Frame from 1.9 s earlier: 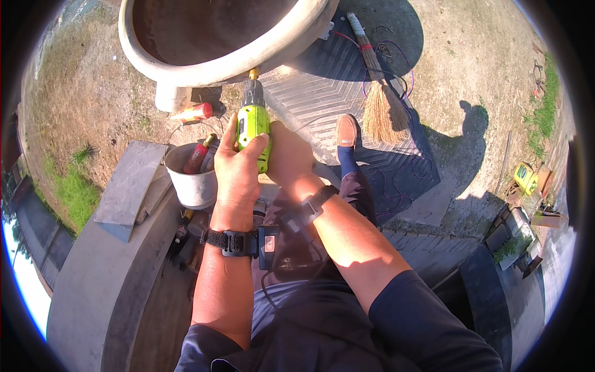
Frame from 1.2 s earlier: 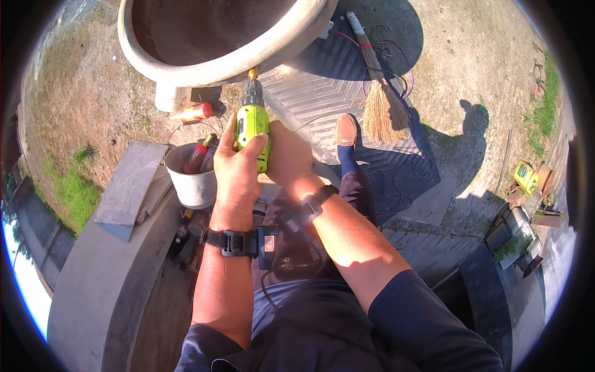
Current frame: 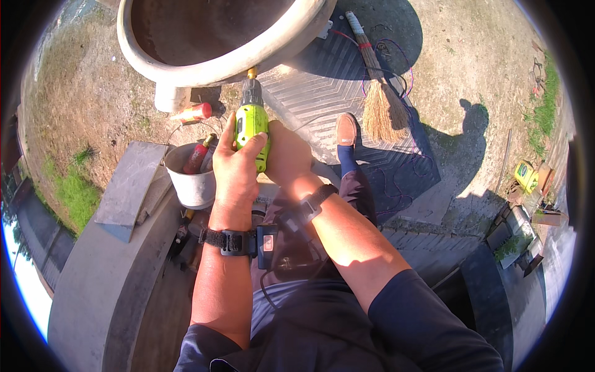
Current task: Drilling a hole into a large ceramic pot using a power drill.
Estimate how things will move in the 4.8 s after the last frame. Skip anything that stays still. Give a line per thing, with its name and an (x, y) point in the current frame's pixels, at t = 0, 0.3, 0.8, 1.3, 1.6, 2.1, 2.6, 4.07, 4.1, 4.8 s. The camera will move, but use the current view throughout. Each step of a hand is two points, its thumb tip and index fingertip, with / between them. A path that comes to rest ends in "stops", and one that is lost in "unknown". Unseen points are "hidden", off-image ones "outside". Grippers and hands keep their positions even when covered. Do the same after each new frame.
lime green power drill: (252, 122) (252, 122) (252, 122) (252, 121) (252, 121) (251, 121) (251, 121) (254, 129) (253, 129) (332, 138)
right hand: (263, 146)/(272, 139) (263, 145)/(272, 139) (263, 146)/(272, 140) (263, 146)/(272, 140) (263, 146)/(271, 139) (262, 145)/(272, 138) (263, 146)/(271, 139) (269, 153)/(276, 145) (269, 154)/(276, 145) (319, 160)/(329, 147)

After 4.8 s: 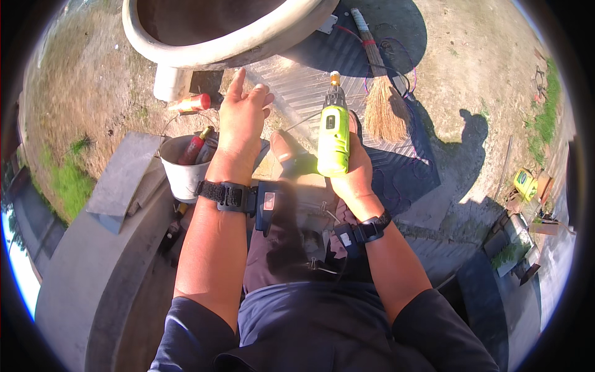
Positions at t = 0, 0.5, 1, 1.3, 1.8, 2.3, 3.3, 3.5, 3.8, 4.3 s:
lime green power drill: (334, 128) (368, 136) (376, 135) (366, 134) (290, 124) (268, 107) (260, 100) stops
left hand: (262, 89)/(242, 76) (285, 63)/(248, 52) (273, 79)/(267, 77) (261, 80)/(258, 82) (281, 122)/(284, 113) (278, 118)/(274, 104) (275, 115)/(258, 95) stops
right hand: (320, 150)/(331, 138) (359, 151)/(361, 141) (385, 145)/(371, 139) (370, 145)/(359, 139) (291, 151)/(303, 126) (273, 149)/(287, 113) (263, 131)/(277, 115) stops

